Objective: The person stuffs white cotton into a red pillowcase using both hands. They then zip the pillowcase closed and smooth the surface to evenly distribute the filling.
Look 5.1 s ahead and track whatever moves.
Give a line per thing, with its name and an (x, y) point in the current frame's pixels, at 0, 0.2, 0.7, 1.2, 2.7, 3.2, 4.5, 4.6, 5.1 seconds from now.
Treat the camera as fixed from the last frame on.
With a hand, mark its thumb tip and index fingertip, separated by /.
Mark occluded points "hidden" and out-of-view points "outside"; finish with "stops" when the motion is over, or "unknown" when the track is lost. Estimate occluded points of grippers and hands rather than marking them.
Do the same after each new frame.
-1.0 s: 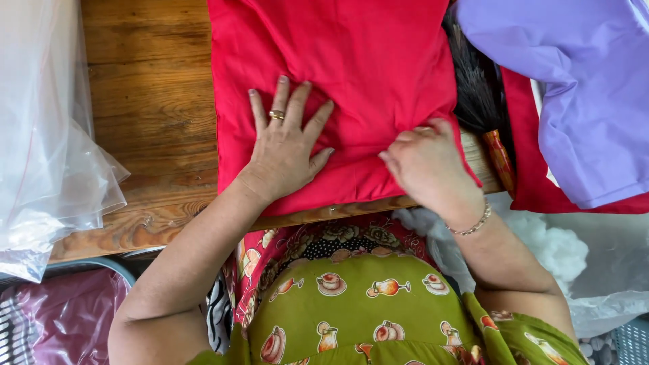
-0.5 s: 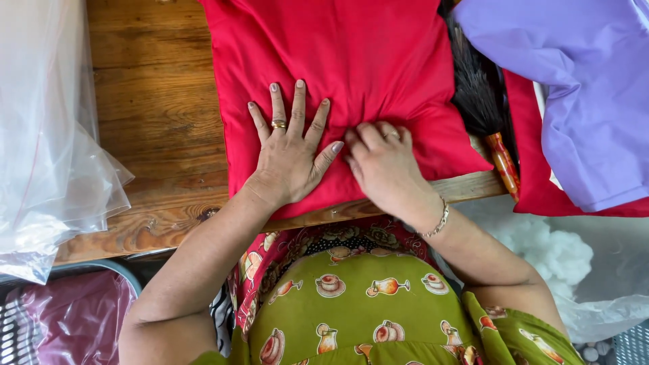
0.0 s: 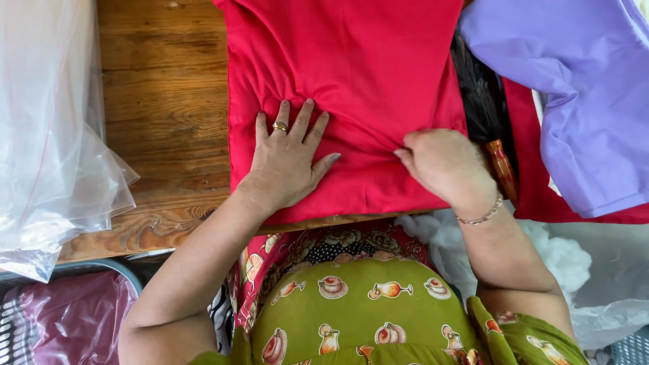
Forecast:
red stuffed pillow: (345, 99) (342, 107) (344, 110) (346, 107) (340, 119) (343, 130) (342, 102) (343, 109) (330, 117)
left hand: (338, 156)/(327, 116) (296, 90)/(276, 90) (298, 109)/(272, 65) (300, 94)/(268, 43) (279, 71)/(265, 58) (279, 51)/(254, 47) (321, 156)/(321, 112) (320, 160)/(320, 123) (317, 98)/(293, 55)
right hand: (402, 155)/(411, 154) (385, 123)/(388, 94) (372, 102)/(387, 85) (381, 75)/(387, 42) (355, 71)/(350, 47) (378, 36)/(381, 4) (385, 161)/(382, 141) (372, 181)/(370, 164) (346, 116)/(337, 91)

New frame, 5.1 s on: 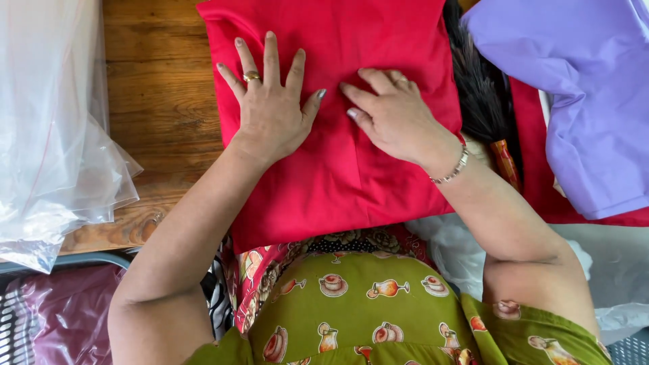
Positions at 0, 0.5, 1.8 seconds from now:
left hand: (323, 94)/(300, 50) (295, 118)/(281, 72) (322, 97)/(308, 61)
right hand: (351, 112)/(342, 88) (361, 101)/(368, 86) (341, 98)/(345, 58)

